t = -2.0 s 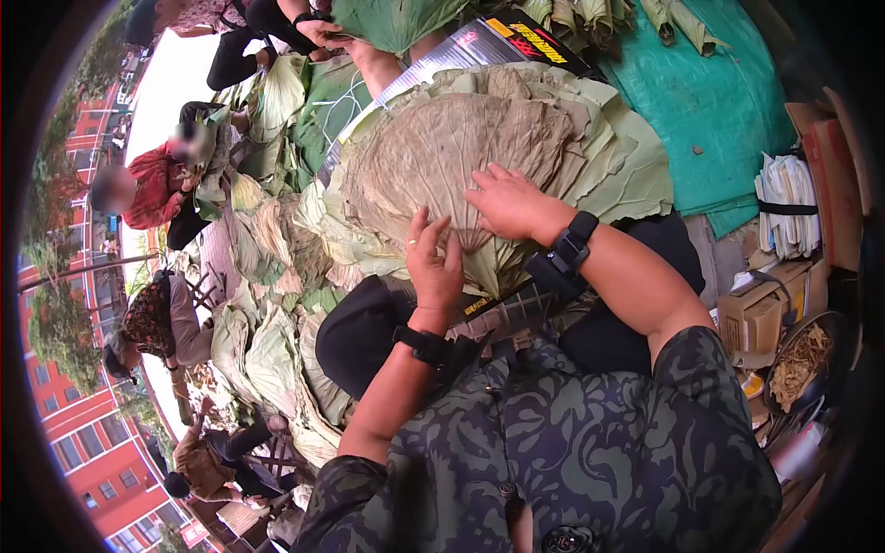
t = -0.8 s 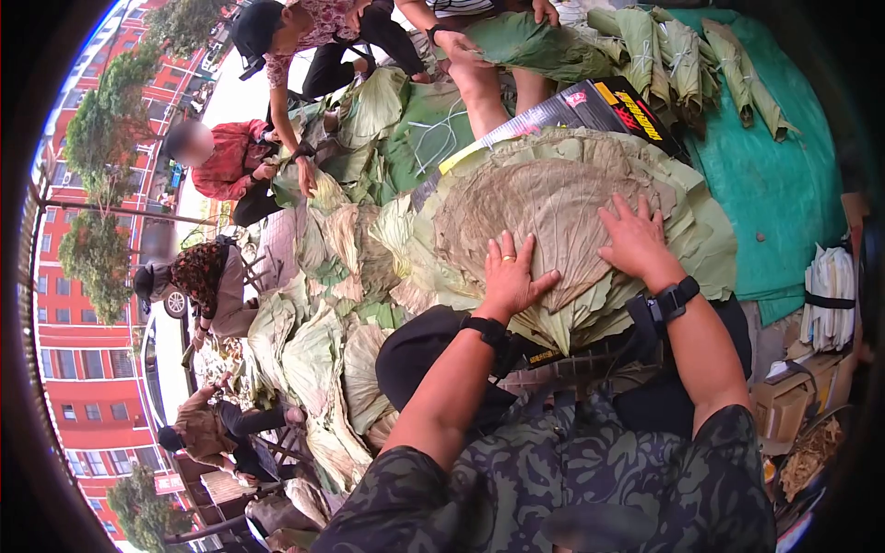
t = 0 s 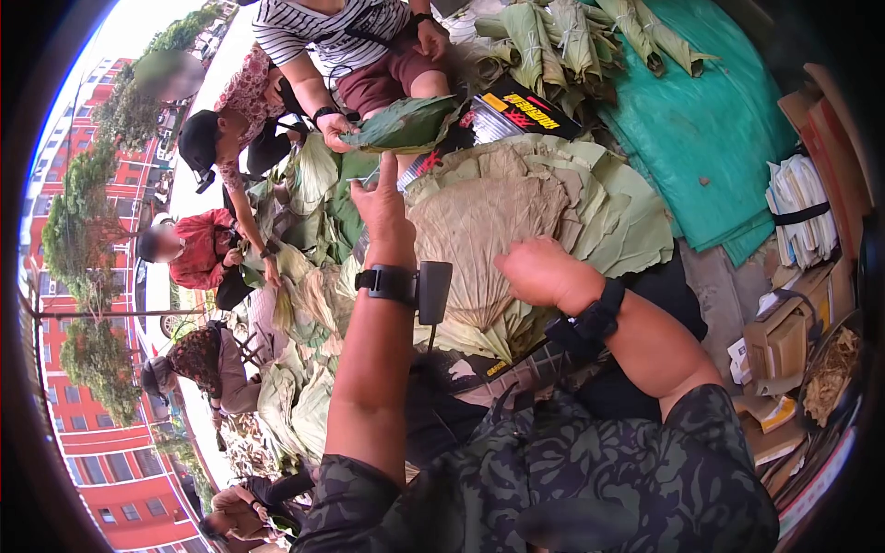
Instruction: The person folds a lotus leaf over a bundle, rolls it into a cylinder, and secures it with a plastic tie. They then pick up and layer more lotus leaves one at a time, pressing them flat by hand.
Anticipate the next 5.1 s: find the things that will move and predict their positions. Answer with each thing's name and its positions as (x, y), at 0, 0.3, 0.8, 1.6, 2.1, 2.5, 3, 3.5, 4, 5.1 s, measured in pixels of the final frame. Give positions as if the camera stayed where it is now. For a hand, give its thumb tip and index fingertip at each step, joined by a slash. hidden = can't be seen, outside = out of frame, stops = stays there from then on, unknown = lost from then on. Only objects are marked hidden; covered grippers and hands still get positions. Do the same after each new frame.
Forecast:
green lotus leaf with dry patch: (404, 124) (406, 128) (363, 145) (441, 229) (436, 232) (436, 236) (429, 234) (468, 244) (494, 238) (504, 241)
left hand: (389, 151)/(359, 173) (386, 153)/(377, 145) (363, 207)/(346, 185) (443, 305)/(442, 281) (417, 297)/(421, 284) (443, 305)/(440, 285) (422, 309)/(427, 285) (448, 341)/(457, 312) (454, 214)/(438, 195) (490, 193)/(460, 164)
right hand: (520, 282)/(514, 271) (521, 274)/(516, 268) (518, 270)/(514, 259) (529, 227)/(511, 207) (515, 209)/(504, 187) (504, 207)/(489, 190) (492, 193)/(479, 188) (552, 252)/(547, 245) (527, 282)/(519, 265) (526, 287)/(510, 261)

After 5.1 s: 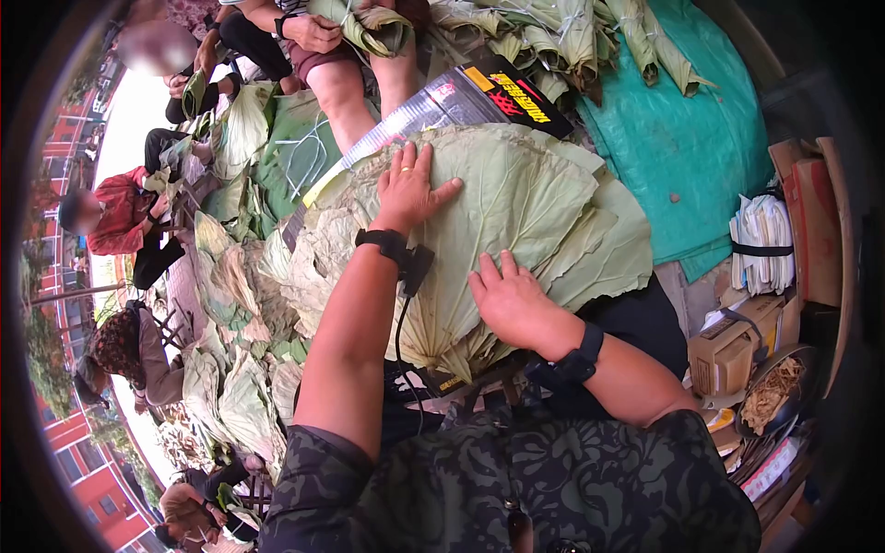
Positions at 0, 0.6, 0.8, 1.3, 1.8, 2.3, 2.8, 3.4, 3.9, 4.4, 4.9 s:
green lotus leaf with dry patch: (456, 232) (434, 222) (431, 226) (425, 227) (418, 241) (441, 217) stops
left hand: (458, 184)/(424, 144) (345, 281)/(320, 267) (384, 303)/(354, 276) (462, 354)/(451, 309) (466, 356)/(455, 307) (462, 366)/(452, 315) (438, 349)/(432, 313) (424, 349)/(417, 314) (408, 338)/(397, 307) (425, 323)/(417, 292) (428, 339)/(426, 311)
right hand: (495, 303)/(478, 271) (490, 301)/(484, 274) (497, 303)/(490, 282) (494, 303)/(485, 286) (396, 234)/(383, 199) (416, 248)/(407, 216) (470, 324)/(478, 293) (472, 319)/(477, 287) (477, 312)/(481, 283) (472, 330)/(477, 295) (446, 311)/(448, 276)

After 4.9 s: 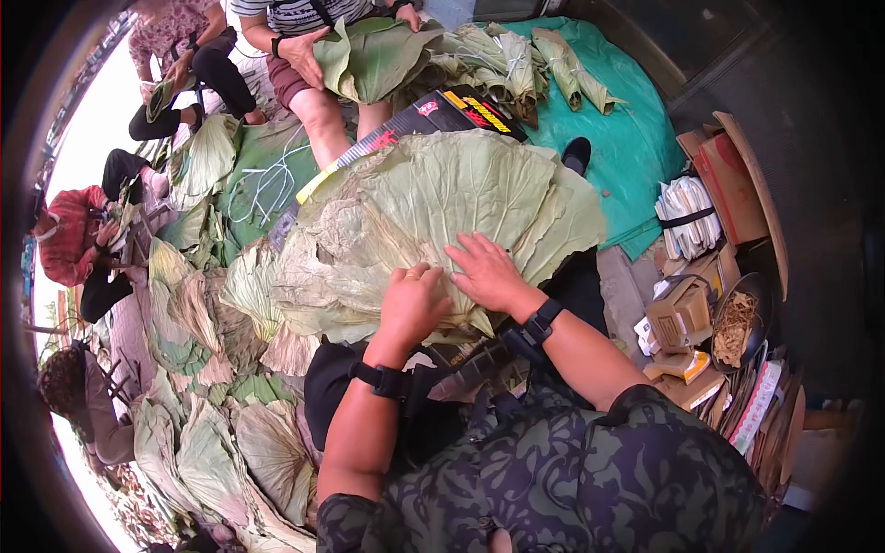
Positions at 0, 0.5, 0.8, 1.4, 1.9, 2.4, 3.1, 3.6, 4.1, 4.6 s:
pale lotus leaf with dark veins: (376, 58) (376, 58) (376, 58) (376, 58) (376, 58) (376, 58) (423, 152) (404, 183) (424, 224) (421, 226)
left hand: (444, 301)/(439, 273) (472, 307)/(470, 274) (462, 299)/(459, 275) (460, 308)/(456, 282) (436, 280)/(431, 265) (437, 259)/(420, 240) (390, 203)/(381, 184) (380, 241)/(395, 229) (370, 274)/(364, 275) (344, 277)/(306, 277)
right hand: (455, 276)/(452, 246) (461, 275)/(452, 247) (468, 234)/(464, 207) (472, 261)/(477, 227) (466, 341)/(450, 279) (459, 281)/(454, 240) (457, 226)/(441, 203) (492, 204)/(465, 199) (503, 231)/(508, 208) (504, 229)/(514, 225)

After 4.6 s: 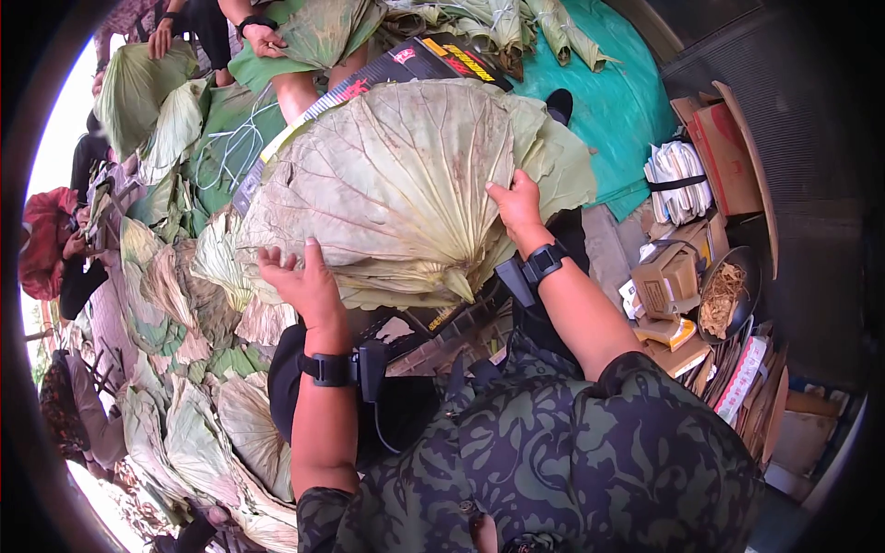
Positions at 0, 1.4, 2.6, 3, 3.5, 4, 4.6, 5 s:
pale lotus leaf with dark veins: (394, 180) (374, 210) (340, 194) (340, 194) (340, 194) hidden hidden hidden
wrinkled gray-green lotus leaf: (326, 28) (326, 28) (341, 85) (365, 28) (365, 191) (391, 183) (410, 176) (393, 182)
left hand: (310, 239)/(270, 242) (365, 237)/(332, 202) (408, 250)/(393, 219) (418, 216)/(408, 200) (374, 214)/(371, 192) (390, 215)/(389, 192) (360, 210)/(350, 213) (355, 206)/(343, 209)
right hand: (486, 182)/(497, 179) (423, 224)/(417, 194) (343, 140)/(332, 125) (437, 34)/(432, 17) (496, 169)/(453, 187) (420, 172)/(428, 175) (488, 155)/(504, 130) (396, 243)/(388, 202)

